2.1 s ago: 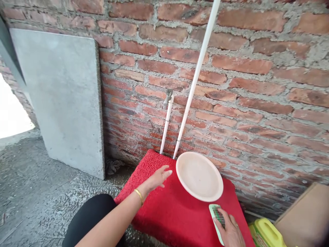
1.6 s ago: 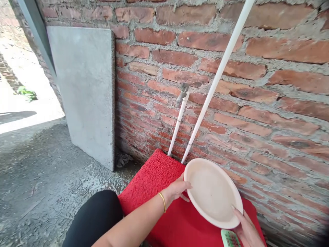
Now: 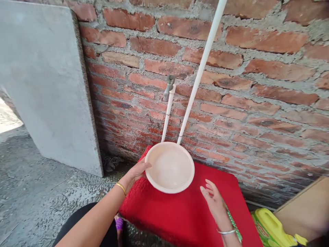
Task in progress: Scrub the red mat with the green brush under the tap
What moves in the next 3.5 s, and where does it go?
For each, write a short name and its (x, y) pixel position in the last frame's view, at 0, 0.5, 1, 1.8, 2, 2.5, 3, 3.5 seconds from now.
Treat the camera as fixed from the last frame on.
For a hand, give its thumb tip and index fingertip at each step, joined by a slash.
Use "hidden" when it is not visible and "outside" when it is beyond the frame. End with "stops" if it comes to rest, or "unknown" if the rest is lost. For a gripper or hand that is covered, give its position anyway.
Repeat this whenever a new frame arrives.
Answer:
green scrub brush: (234, 225) (229, 223) (227, 204) (239, 229) (237, 227) (240, 229) (242, 224) (252, 227)
left hand: (153, 165)/(156, 156) (169, 185)/(171, 174) (171, 194)/(172, 177) (174, 192)/(173, 175) (174, 192)/(173, 175) (173, 191)/(172, 176) (172, 190)/(172, 177) (170, 190)/(170, 177)
right hand: (203, 187)/(206, 181) (218, 217)/(220, 205) (214, 201)/(216, 191) (230, 213)/(237, 206) (230, 212)/(237, 206) (230, 213)/(236, 205) stops

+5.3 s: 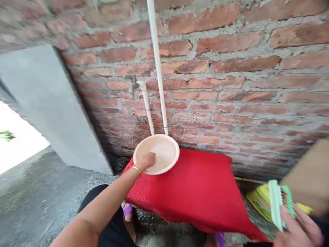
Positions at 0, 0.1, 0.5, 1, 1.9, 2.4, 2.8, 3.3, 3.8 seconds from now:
green scrub brush: hidden (281, 202) (287, 205) (233, 189) (190, 182) (206, 188) (251, 201) (232, 189) (178, 171)

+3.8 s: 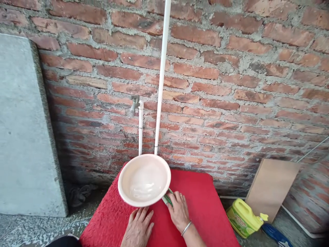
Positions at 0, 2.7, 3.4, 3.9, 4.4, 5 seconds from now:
green scrub brush: (168, 198) (192, 182) (227, 198) (202, 215) (203, 227) (238, 241)
left hand: (150, 221)/(153, 211) (158, 217)/(158, 209) (151, 221)/(151, 213) (143, 221)/(148, 213) stops
right hand: (172, 201)/(168, 196) (193, 182)/(192, 177) (228, 196)/(227, 191) (204, 225)/(200, 213) (208, 235)/(201, 222) (240, 241)/(241, 231)

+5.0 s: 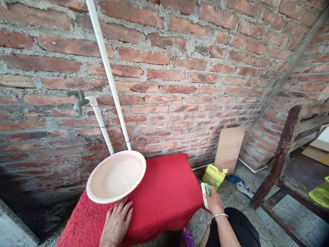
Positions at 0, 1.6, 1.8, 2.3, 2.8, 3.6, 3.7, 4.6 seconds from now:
green scrub brush: (206, 194) (203, 180) (192, 171) (162, 170) (164, 169) (165, 195) (151, 207) (137, 216)
left hand: (128, 211)/(131, 203) (127, 211)/(132, 203) (127, 211)/(132, 203) (128, 210)/(133, 203) (128, 210)/(133, 203) (130, 208)/(134, 202) (129, 208)/(134, 201) (77, 219)/(79, 215)
right hand: (207, 193)/(208, 186) (203, 176)/(203, 176) (193, 172)/(192, 168) (165, 174)/(161, 169) (167, 171)/(164, 166) (168, 195)/(166, 189) (154, 210)/(150, 202) (140, 218)/(139, 209)

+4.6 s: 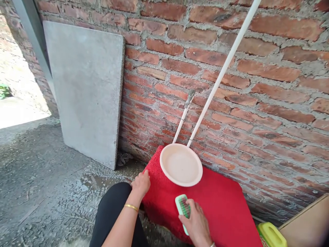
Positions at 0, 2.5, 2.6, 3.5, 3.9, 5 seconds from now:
green scrub brush: (183, 211) (216, 217) (216, 217) (243, 221) (210, 215) hidden
left hand: (147, 176)/(146, 174) (153, 170)/(146, 166) unknown
right hand: (186, 215)/(186, 206) (223, 224)/(220, 213) (220, 224)/(218, 213) (244, 226)/(245, 220) (215, 222)/(212, 212) unknown

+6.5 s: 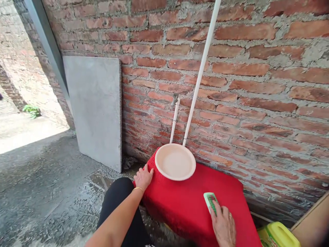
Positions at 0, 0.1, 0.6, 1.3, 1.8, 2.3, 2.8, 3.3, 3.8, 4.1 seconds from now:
green scrub brush: (211, 204) (232, 210) (192, 203) (184, 198) (204, 189) (232, 199) (202, 188) (217, 193) stops
right hand: (214, 210)/(211, 203) (229, 212)/(228, 205) (193, 209)/(192, 201) (187, 202)/(183, 195) (205, 194)/(206, 190) (233, 200)/(237, 199) (199, 192)/(203, 186) (216, 196)/(221, 191) (218, 197)/(223, 193) (215, 199)/(221, 194)

